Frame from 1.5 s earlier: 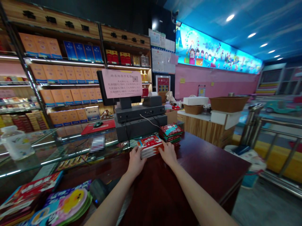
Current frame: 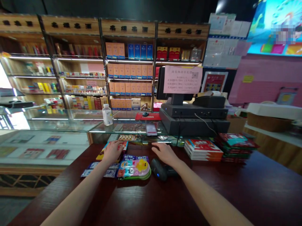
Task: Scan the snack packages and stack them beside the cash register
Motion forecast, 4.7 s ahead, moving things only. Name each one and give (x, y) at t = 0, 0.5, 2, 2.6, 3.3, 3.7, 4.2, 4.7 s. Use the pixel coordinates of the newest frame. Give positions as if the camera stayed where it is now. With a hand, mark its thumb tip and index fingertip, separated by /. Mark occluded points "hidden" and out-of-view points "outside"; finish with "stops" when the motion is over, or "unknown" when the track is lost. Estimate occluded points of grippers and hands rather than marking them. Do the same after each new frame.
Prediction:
red and teal snack box: (121, 145) (115, 147) (140, 139) (167, 141) (167, 142) (162, 144) (160, 146) (151, 144)
left hand: (123, 146)/(123, 143) (102, 142)/(103, 143) (126, 140)/(126, 137) (156, 149)/(155, 138) (156, 150)/(155, 137) (152, 152)/(151, 136) (150, 153)/(149, 136) (143, 151)/(143, 137)
right hand: (153, 148)/(151, 145) (131, 149)/(127, 145) (155, 144)/(152, 138) (184, 149)/(180, 139) (182, 151)/(181, 139) (178, 152)/(177, 140) (175, 154)/(174, 142) (174, 166)/(168, 150)

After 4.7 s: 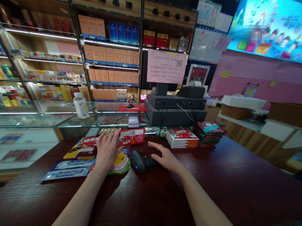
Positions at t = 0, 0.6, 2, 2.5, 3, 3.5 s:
black handheld barcode scanner: (143, 162) (142, 162) (145, 154) (143, 163) stops
red and teal snack box: (131, 137) (128, 138) (127, 138) (129, 136) (137, 139) (139, 139)
left hand: (121, 144)/(121, 129) (117, 144)/(118, 129) (117, 145)/(117, 130) (118, 144)/(117, 129) (124, 145)/(125, 131) (125, 145)/(127, 130)
right hand: (153, 156)/(148, 142) (150, 167)/(143, 153) (152, 161)/(147, 142) (151, 170)/(142, 151) (154, 147)/(152, 136) (152, 147)/(151, 136)

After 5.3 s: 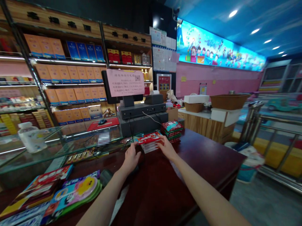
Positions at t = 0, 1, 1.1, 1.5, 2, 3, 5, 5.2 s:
red and teal snack box: (52, 176) (52, 176) (52, 176) (52, 176) (52, 176) (52, 176) (56, 176) (61, 174)
left hand: (139, 153)/(138, 144) (145, 152)/(144, 140) (145, 152)/(144, 139) (146, 150)/(143, 137) (145, 151)/(143, 137) (129, 153)/(129, 141) (21, 180)/(29, 183) (23, 176)/(32, 179)
right hand: (158, 144)/(157, 137) (164, 145)/(161, 134) (164, 145)/(161, 134) (164, 144)/(161, 133) (164, 145)/(160, 133) (151, 145)/(146, 135) (66, 177)/(61, 174) (72, 173)/(67, 172)

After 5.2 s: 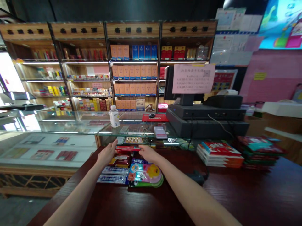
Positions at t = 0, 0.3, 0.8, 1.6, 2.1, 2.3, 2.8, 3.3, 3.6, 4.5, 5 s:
black handheld barcode scanner: (194, 178) (194, 178) (194, 178) (194, 178) (194, 178) (194, 178) (194, 178) (181, 178) (179, 178) (179, 164) (178, 167)
red and teal snack box: (127, 149) (138, 148) (170, 148) (173, 152) (178, 153) (176, 153) (168, 150) (158, 147) (157, 147) (157, 150) (157, 150)
left hand: (116, 142)/(117, 145) (124, 142)/(126, 144) (158, 152)/(155, 142) (162, 152)/(161, 143) (164, 158)/(169, 144) (163, 158)/(168, 143) (156, 156)/(159, 143) (147, 154)/(150, 141) (146, 155)/(148, 141) (146, 156)/(150, 142) (146, 156)/(150, 142)
right hand: (140, 153)/(136, 150) (154, 152)/(150, 146) (186, 154)/(181, 148) (188, 157)/(185, 153) (196, 151)/(191, 147) (194, 151)/(189, 147) (189, 160)/(185, 146) (191, 194)/(178, 167) (190, 187)/(177, 167) (190, 176)/(182, 152) (190, 178)/(181, 153)

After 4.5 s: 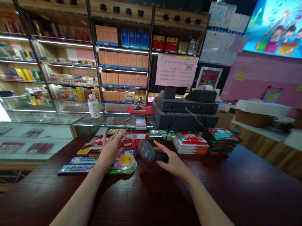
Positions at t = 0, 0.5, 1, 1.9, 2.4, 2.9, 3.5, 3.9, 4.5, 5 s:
black handheld barcode scanner: (151, 153) (151, 155) (149, 165) stops
red and teal snack box: (133, 140) (133, 140) (133, 139) (145, 143) (145, 142) (150, 137) (172, 134) (189, 137) (192, 138) (192, 137)
left hand: (121, 146)/(125, 132) (121, 146)/(125, 132) (122, 146)/(125, 132) (130, 148)/(137, 135) (133, 146)/(134, 130) (139, 141)/(139, 131) (161, 143)/(160, 132) (178, 149)/(177, 138) (182, 151)/(183, 141) (183, 151)/(184, 139)
right hand: (159, 163)/(155, 141) (158, 165)/(153, 142) (157, 174)/(149, 152) (157, 149)/(156, 139) (158, 148)/(157, 139) (163, 143)/(163, 135) (185, 142)/(185, 133) (203, 145)/(203, 138) (206, 149)/(206, 140) (204, 148)/(205, 139)

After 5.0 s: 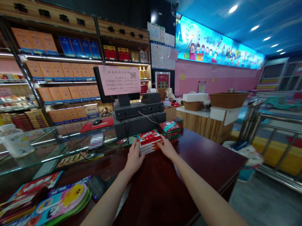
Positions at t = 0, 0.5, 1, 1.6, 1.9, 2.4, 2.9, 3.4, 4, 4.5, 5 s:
red and teal snack box: (39, 183) (39, 183) (39, 183) (39, 183) (39, 183) (39, 183) (39, 183) (36, 187) (35, 187) (44, 176) (86, 159)
left hand: (142, 154)/(141, 142) (142, 154)/(141, 142) (142, 156)/(140, 142) (124, 159)/(125, 148) (102, 164)/(104, 157) (52, 181)/(56, 175) (14, 192)/(21, 190) (3, 198)/(15, 188) (5, 192)/(15, 185) outside/(15, 179) (54, 171)/(58, 163)
right hand: (158, 143)/(160, 135) (158, 144)/(159, 134) (159, 144)/(160, 135) (148, 147)/(145, 139) (128, 151)/(126, 145) (87, 165)/(89, 160) (54, 180)/(56, 177) (43, 179)/(47, 182) (41, 177)/(48, 176) (56, 165)/(57, 169) (98, 159)/(98, 151)

